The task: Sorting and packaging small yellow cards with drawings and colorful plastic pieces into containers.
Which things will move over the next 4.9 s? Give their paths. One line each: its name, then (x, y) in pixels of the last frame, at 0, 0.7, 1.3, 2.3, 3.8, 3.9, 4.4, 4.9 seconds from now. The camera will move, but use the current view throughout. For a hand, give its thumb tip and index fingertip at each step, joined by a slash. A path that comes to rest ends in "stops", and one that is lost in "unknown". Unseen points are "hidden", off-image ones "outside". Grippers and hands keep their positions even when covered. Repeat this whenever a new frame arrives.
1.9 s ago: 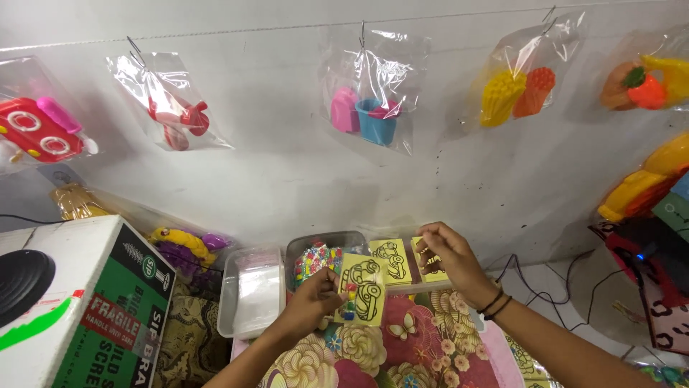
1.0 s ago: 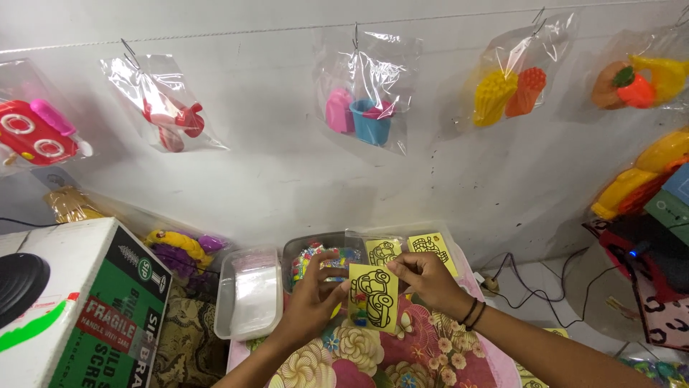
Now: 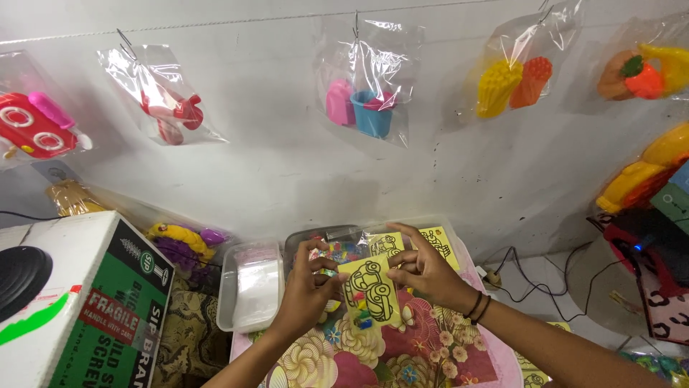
left hand: (347, 273)/(329, 253) (344, 275)/(343, 265) (345, 276)/(341, 283) (352, 281)/(332, 297) (355, 285)/(334, 299) (353, 284)/(333, 298) (349, 281)/(326, 296) (349, 280)/(328, 295)
right hand: (389, 272)/(389, 225) (386, 276)/(374, 256) (387, 272)/(385, 272) (387, 292)/(378, 286) (386, 298)/(381, 276) (385, 295)/(379, 273) (388, 293)/(378, 270) (387, 307)/(370, 270)

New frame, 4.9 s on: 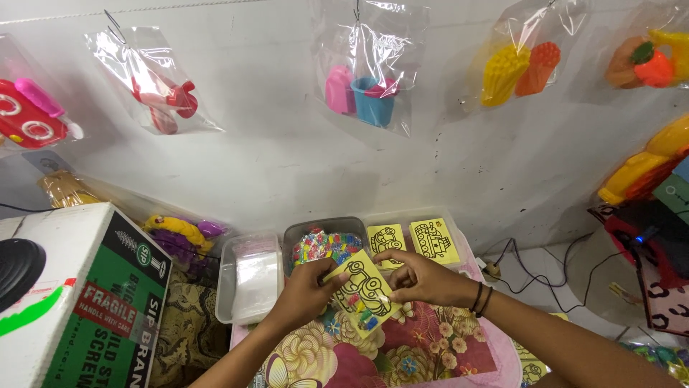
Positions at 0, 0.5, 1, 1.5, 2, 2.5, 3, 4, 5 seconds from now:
bagged yellow car card with colorful pieces: (362, 293) (361, 273) (368, 284) (367, 272) (361, 269) (357, 269) (357, 269) (360, 269) (367, 268)
left hand: (348, 273)/(327, 288) (347, 264)/(347, 256) (357, 274)/(358, 268) (373, 288)/(354, 248) (368, 274)/(328, 241) (369, 267)/(343, 240) (372, 264)/(354, 249) (373, 268)/(353, 242) (384, 287)/(353, 243)
right hand: (387, 300)/(370, 263) (386, 286)/(378, 227) (384, 276)/(380, 221) (384, 266)/(375, 252) (386, 286)/(367, 248) (378, 289)/(361, 247) (377, 288)/(361, 246) (382, 288)/(362, 241) (384, 262)/(378, 228)

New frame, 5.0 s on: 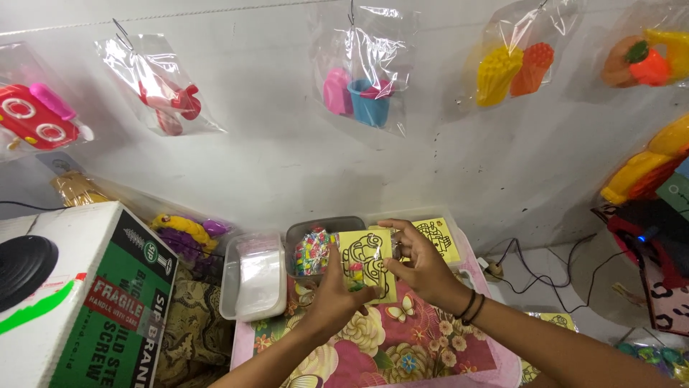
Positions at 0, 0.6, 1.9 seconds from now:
bagged yellow car card with colorful pieces: (367, 266) (379, 265) (423, 237)
left hand: (382, 284)/(354, 242) (363, 266)/(344, 240) (350, 278)/(352, 256)
right hand: (384, 261)/(377, 227) (392, 247)/(390, 217) (436, 213)/(434, 219)

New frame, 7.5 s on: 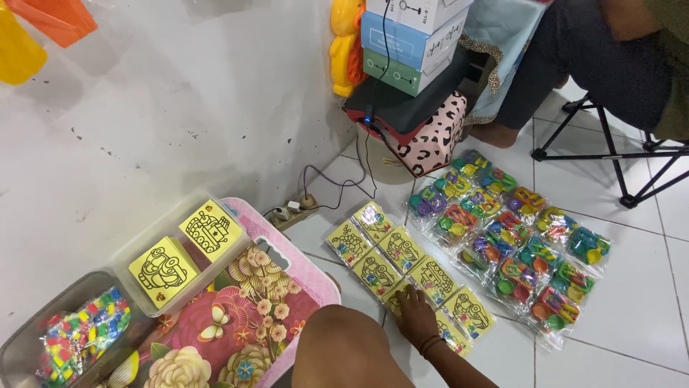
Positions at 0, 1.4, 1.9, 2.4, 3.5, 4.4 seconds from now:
right hand: (390, 311)/(397, 292) (368, 291)/(360, 272) (372, 289)/(360, 270) (339, 249)/(344, 228) (236, 348)/(244, 321) (230, 361)/(244, 326)

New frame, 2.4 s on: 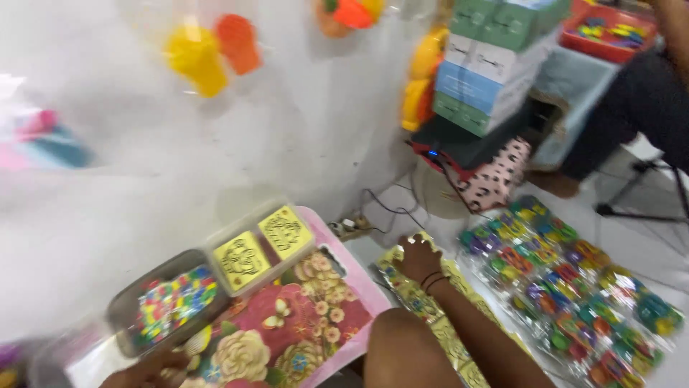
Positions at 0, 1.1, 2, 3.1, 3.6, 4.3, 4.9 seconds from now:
clear plastic bag: hidden (109, 347) (121, 355) (235, 284) (223, 300) (225, 301) (231, 300)
left hand: (163, 387)/(176, 364) (121, 336)/(121, 334) (115, 341)/(98, 363) (214, 306)/(208, 307) (190, 291)/(189, 301) (212, 317)/(199, 329) (209, 311)/(196, 330)
right hand: (395, 262)/(401, 243) (294, 335)/(303, 311) (287, 346)/(303, 316) (239, 268)/(247, 271) (242, 272)/(252, 276) (235, 285)/(244, 288) (239, 269)/(244, 270)

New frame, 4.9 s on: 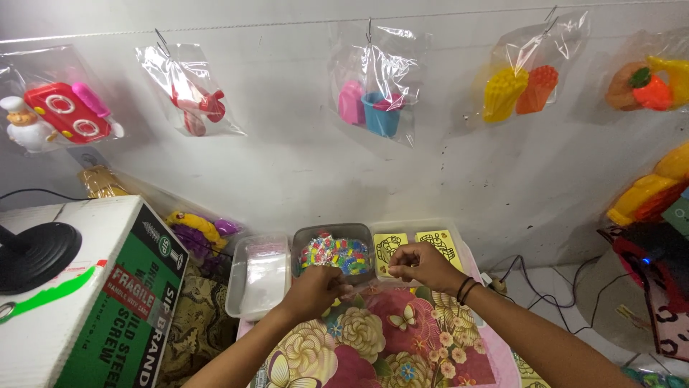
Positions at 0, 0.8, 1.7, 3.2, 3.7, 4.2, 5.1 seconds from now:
clear plastic bag: (371, 290) (363, 287) (359, 288) (357, 289) (355, 285) (356, 285) (362, 285)
yellow card with tank drawing: (439, 247) (439, 247) (439, 247) (439, 247) (439, 247) (432, 245) (393, 243)
left hand: (350, 288)/(337, 295) (350, 286)/(340, 293) (345, 297)/(351, 269) (338, 288)/(344, 271) (342, 288)/(347, 270) (347, 290)/(355, 274) (344, 294)/(350, 270)
right hand: (389, 270)/(392, 273) (379, 286)/(360, 273) (380, 296)/(356, 276) (408, 240)/(408, 250) (422, 267)/(433, 259) (433, 264)/(431, 266) (418, 233)/(394, 231)

